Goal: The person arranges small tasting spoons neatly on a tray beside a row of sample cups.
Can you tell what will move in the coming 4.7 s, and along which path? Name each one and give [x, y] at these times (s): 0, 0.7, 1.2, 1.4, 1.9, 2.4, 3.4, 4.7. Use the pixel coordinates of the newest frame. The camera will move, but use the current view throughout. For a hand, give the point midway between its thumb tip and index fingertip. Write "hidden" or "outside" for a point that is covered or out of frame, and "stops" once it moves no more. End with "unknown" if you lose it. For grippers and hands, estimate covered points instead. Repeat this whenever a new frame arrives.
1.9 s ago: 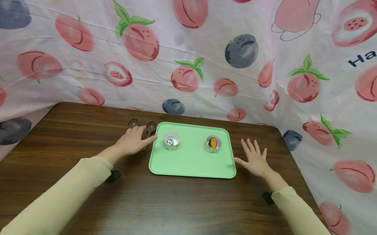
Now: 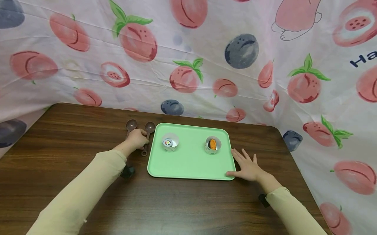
brown plastic spoon: [148, 138] [147, 136] [147, 133] [147, 132] [151, 129] [156, 129] [175, 131] [192, 144]
left hand: [139, 137] [139, 133] [138, 131] [139, 130] [143, 128] [147, 127] [166, 129] [183, 144]

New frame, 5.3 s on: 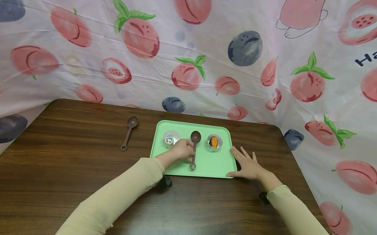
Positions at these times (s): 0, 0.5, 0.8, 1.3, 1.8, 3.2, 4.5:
left hand: [185, 149] [184, 152] [183, 152] [183, 153] [183, 154] [135, 116] [122, 131]

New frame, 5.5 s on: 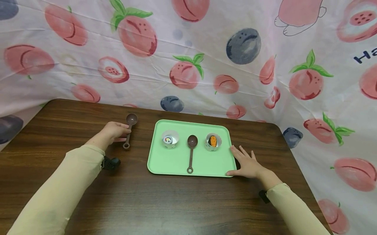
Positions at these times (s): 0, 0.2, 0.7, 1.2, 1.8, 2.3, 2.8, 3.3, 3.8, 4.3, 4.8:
brown plastic spoon: [130, 131] [130, 131] [131, 130] [134, 129] [139, 126] [146, 126] [155, 127] [165, 130] [172, 131] [182, 131] [190, 133]
left hand: [123, 129] [123, 129] [125, 128] [128, 126] [133, 124] [139, 124] [149, 126] [158, 130] [165, 130] [175, 130] [182, 132]

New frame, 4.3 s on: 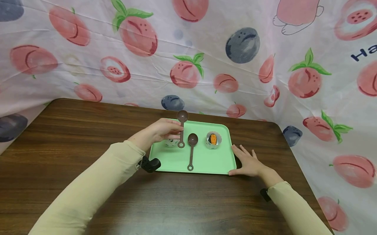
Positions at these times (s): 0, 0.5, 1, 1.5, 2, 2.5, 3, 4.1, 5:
brown plastic spoon: [182, 129] [189, 131] [199, 131] [209, 136] [219, 138] [226, 146] [229, 149] [226, 153] [224, 154]
left hand: [175, 128] [182, 130] [190, 131] [201, 134] [210, 138] [217, 145] [219, 149] [216, 153] [214, 155]

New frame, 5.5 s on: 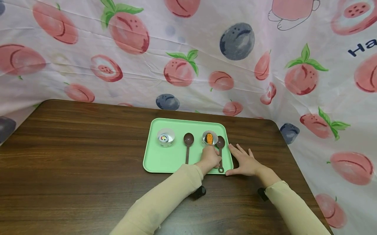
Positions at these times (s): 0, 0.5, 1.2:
left hand: [210, 156] [210, 155] [204, 145]

